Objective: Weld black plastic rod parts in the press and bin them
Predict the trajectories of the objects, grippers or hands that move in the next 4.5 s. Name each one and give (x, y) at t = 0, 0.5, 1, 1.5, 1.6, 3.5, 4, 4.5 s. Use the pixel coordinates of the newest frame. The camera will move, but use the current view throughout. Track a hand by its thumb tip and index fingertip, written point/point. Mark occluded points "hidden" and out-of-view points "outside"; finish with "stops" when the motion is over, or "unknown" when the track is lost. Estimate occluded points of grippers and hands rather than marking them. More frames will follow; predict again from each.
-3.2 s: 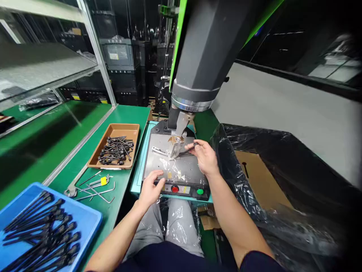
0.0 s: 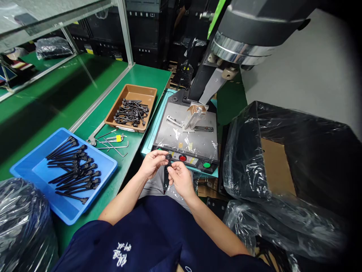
left hand: (167, 156)/(167, 153) (167, 156)/(168, 153) (169, 158)/(170, 152) (166, 155)/(169, 151) (167, 154)/(169, 151) (179, 177)/(181, 176) (183, 177)/(185, 176) (205, 185)/(206, 171)

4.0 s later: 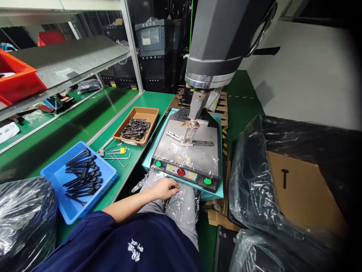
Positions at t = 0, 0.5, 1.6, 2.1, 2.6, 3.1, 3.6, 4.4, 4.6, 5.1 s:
black plastic rod with head: hidden (209, 197) (156, 192) (155, 192) (157, 192) (159, 193) (159, 198) (161, 182) (161, 185) (162, 181)
small black plastic cap: hidden hidden hidden hidden hidden hidden outside (153, 167) (153, 168) (158, 167)
left hand: (177, 191)/(180, 191) (188, 194)/(192, 182) (137, 182)/(145, 175) outside outside outside outside (150, 167)/(155, 163) (150, 166)/(156, 162) (155, 165)/(161, 161)

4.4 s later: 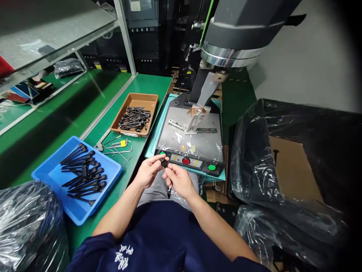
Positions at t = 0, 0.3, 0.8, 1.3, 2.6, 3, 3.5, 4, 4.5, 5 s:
black plastic rod with head: (169, 173) (169, 176) (170, 172) (177, 170) (200, 118) (196, 116) stops
small black plastic cap: (164, 162) (164, 162) (168, 160) (177, 157) hidden hidden hidden hidden hidden hidden
clear plastic film sheet: (178, 181) (178, 181) (178, 181) (178, 181) (178, 181) (178, 181) (178, 181) (179, 164) (180, 166) (182, 134)
left hand: (161, 162)/(165, 156) (162, 160)/(165, 155) (166, 158)/(170, 154) (174, 157)/(179, 153) (202, 110)/(200, 108) (200, 109)/(200, 109) (198, 108)/(199, 111) unknown
right hand: (165, 168)/(164, 173) (165, 167)/(165, 176) (168, 166)/(166, 169) (176, 163)/(175, 169) (207, 163)/(207, 160) (213, 164)/(214, 161) (219, 165)/(221, 162) (218, 148)/(224, 146) (217, 142)/(219, 144) (211, 108)/(217, 108)

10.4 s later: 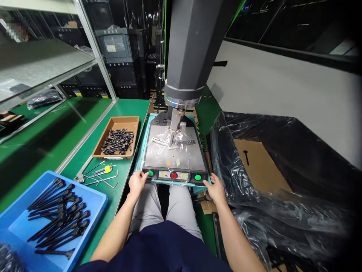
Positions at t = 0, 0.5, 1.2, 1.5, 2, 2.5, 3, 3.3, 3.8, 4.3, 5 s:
black plastic rod with head: (173, 138) (173, 138) (173, 138) (173, 138) (173, 138) (173, 138) (173, 138) (173, 136) (172, 136) (175, 150) (167, 182)
clear plastic film sheet: (170, 153) (170, 153) (166, 158) (165, 184) (167, 188) (168, 188) (167, 195) stops
left hand: (147, 172)/(144, 178) (145, 159)/(143, 157) (144, 162)/(142, 160) (141, 180)/(140, 176) (145, 182)/(143, 179) (155, 167)/(154, 163) (154, 167)/(154, 165) (151, 171)/(151, 170) (153, 171)/(154, 170) (151, 167)/(153, 165) (159, 172)/(159, 164)
right hand: (205, 179)/(209, 174) (193, 153)/(197, 149) (189, 150)/(190, 151) (194, 165)/(195, 162) (189, 164)/(192, 162) (190, 149)/(190, 149) (184, 130)/(183, 127) (174, 128)/(174, 127) (175, 127)/(175, 128) (179, 142)/(178, 140) (160, 165)/(162, 165)

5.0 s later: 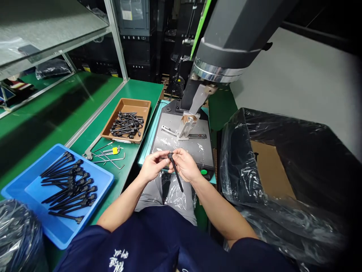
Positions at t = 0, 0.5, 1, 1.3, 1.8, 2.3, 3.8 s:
black plastic rod with head: (176, 172) (172, 170) (173, 171) (172, 172) (171, 172) (171, 172) (167, 159)
right hand: (173, 154)/(174, 154) (170, 157)/(173, 154) (171, 156)/(173, 155) (171, 156)/(172, 155) (172, 154)/(169, 155) (169, 156)/(170, 155) (164, 162)/(169, 156)

